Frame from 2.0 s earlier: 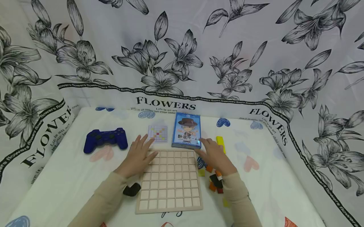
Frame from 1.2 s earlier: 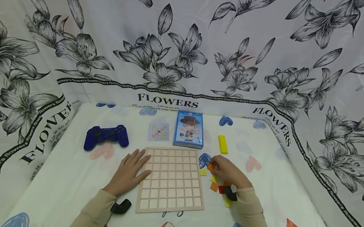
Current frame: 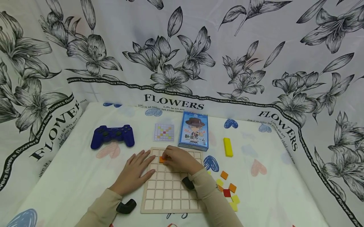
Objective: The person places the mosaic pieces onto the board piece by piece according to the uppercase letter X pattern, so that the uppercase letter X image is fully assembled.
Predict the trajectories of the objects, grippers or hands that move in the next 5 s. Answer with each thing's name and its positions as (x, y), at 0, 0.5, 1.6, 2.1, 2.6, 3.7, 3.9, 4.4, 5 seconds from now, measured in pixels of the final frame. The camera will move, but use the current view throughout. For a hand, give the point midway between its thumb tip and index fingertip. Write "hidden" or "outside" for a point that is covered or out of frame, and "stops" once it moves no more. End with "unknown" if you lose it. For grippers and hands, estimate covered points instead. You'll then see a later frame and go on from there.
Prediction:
orange square mosaic tile: (224, 175) (224, 175) (224, 175) (223, 174) (213, 166) (191, 160) stops
right hand: (158, 162) (157, 162) (225, 181) (220, 177) (209, 171) (187, 163) (187, 163) (193, 164) (230, 194)

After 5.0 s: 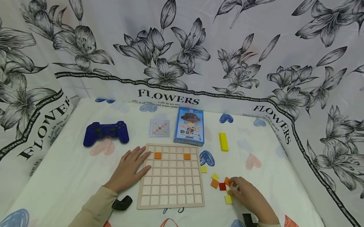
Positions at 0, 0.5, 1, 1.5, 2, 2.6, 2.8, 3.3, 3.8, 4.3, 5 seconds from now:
orange square mosaic tile: (227, 181) (227, 181) (227, 181) (212, 165) (178, 159) (164, 163) stops
right hand: (225, 189) (225, 188) (224, 185) (209, 171) (175, 163) (160, 165) (160, 166) (160, 166) (162, 166) (201, 171) (221, 191)

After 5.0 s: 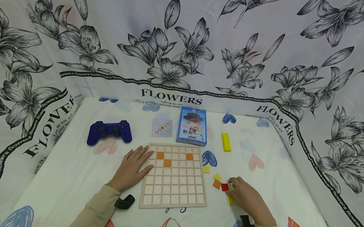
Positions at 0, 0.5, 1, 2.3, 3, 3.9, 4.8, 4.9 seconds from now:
red square mosaic tile: (225, 187) (225, 186) (221, 172) (182, 163) stops
right hand: (224, 191) (220, 191) (217, 177) (178, 166) (192, 168) (224, 199) stops

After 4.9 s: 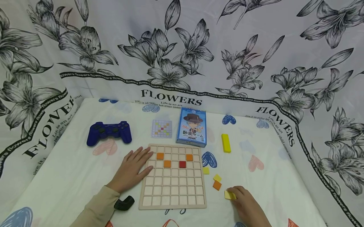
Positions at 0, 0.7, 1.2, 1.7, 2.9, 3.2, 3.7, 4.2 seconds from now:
yellow square mosaic tile: (229, 195) (225, 188) (188, 170) (176, 171) stops
right hand: (225, 200) (223, 192) (185, 173) (172, 172) (178, 172) (208, 180) (229, 198) (227, 194)

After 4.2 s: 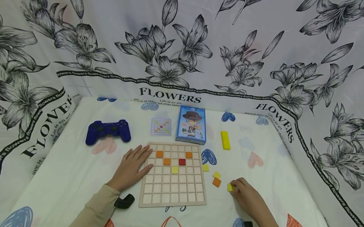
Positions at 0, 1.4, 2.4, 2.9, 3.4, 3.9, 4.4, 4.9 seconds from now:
yellow square mosaic tile: (230, 187) (168, 179) stops
yellow square mosaic tile: (217, 175) (217, 175) (217, 175) (217, 175) (217, 175) (217, 176) (218, 177) (207, 172)
right hand: (227, 191) (163, 183) (161, 182) (171, 179) (216, 175) (215, 178) (216, 179) (205, 176)

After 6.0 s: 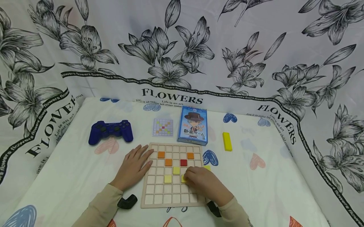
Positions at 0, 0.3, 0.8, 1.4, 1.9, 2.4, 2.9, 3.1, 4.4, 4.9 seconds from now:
yellow square mosaic tile: (208, 168) (208, 168) (208, 168) (207, 169) (207, 168) (197, 167) (169, 182) (164, 186) (159, 188) (159, 188)
right hand: (180, 182) (180, 182) (181, 182) (205, 170) (205, 171) (195, 172) (166, 186) (161, 190) (155, 191) (195, 184)

